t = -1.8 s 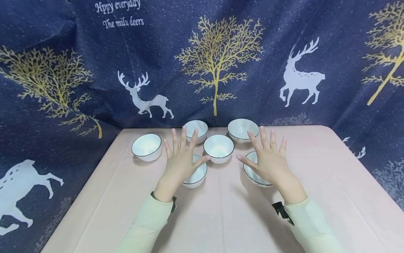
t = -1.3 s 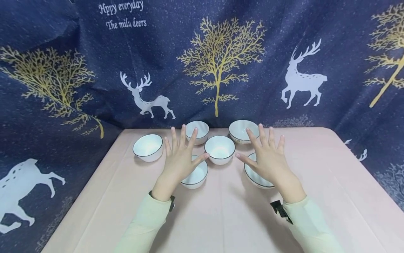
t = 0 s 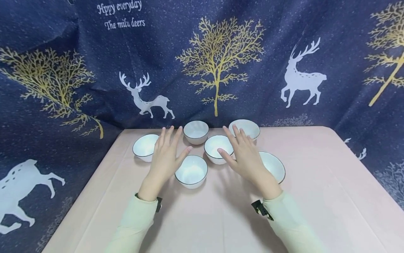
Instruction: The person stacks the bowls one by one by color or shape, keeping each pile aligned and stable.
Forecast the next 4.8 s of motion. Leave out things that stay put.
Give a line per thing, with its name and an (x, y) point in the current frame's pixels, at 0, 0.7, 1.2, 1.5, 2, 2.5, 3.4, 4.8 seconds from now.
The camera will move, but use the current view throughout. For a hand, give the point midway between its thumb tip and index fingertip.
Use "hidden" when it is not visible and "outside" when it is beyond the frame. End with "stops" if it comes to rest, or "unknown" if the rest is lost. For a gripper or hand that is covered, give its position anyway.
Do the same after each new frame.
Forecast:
left hand: (185, 138) (175, 136) (174, 139) (173, 140) (173, 141) (173, 142) (176, 142) (184, 133)
right hand: (221, 139) (207, 144) (203, 150) (203, 152) (202, 156) (202, 159) (205, 165) (204, 166)

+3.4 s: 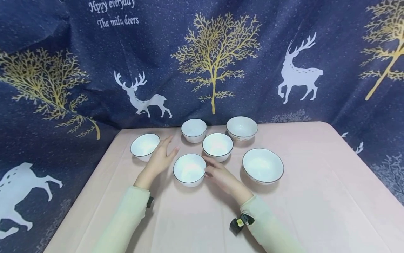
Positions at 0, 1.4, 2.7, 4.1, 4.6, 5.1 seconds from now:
left hand: (174, 141) (182, 132) (183, 133) (179, 132) (175, 133) (173, 133)

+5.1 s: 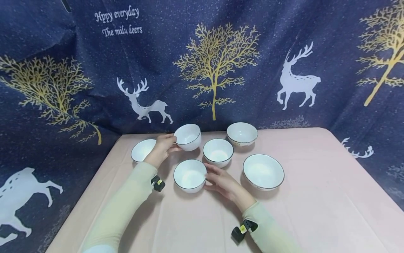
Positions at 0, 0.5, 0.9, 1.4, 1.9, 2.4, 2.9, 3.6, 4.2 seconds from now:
small white bowl with dark rim: (187, 137) (189, 136) (187, 138) (183, 140) (182, 144) (182, 147) (183, 152) (184, 159) (188, 164)
left hand: (174, 138) (175, 137) (174, 138) (169, 141) (167, 144) (167, 148) (167, 152) (168, 158) (172, 161)

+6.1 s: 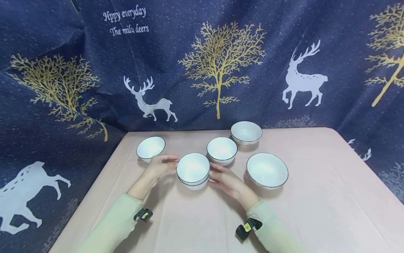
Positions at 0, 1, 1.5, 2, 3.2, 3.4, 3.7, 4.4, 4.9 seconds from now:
small white bowl with dark rim: (151, 149) (151, 149) (151, 149) (152, 150) (152, 150) (151, 150) (152, 149) (155, 145) (161, 143)
left hand: (176, 161) (145, 147) (132, 145) (132, 150) (139, 156) (138, 156) (138, 155) (142, 151) (147, 148)
right hand: (209, 169) (209, 164) (209, 161) stops

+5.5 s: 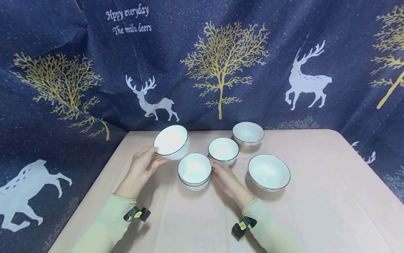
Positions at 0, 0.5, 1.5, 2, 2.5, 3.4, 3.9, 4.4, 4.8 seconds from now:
small white bowl with dark rim: (172, 142) (178, 145) (189, 155) (191, 158) (191, 160) (194, 163) stops
left hand: (157, 147) (162, 148) (173, 155) (174, 156) (174, 156) (177, 157) (177, 159) stops

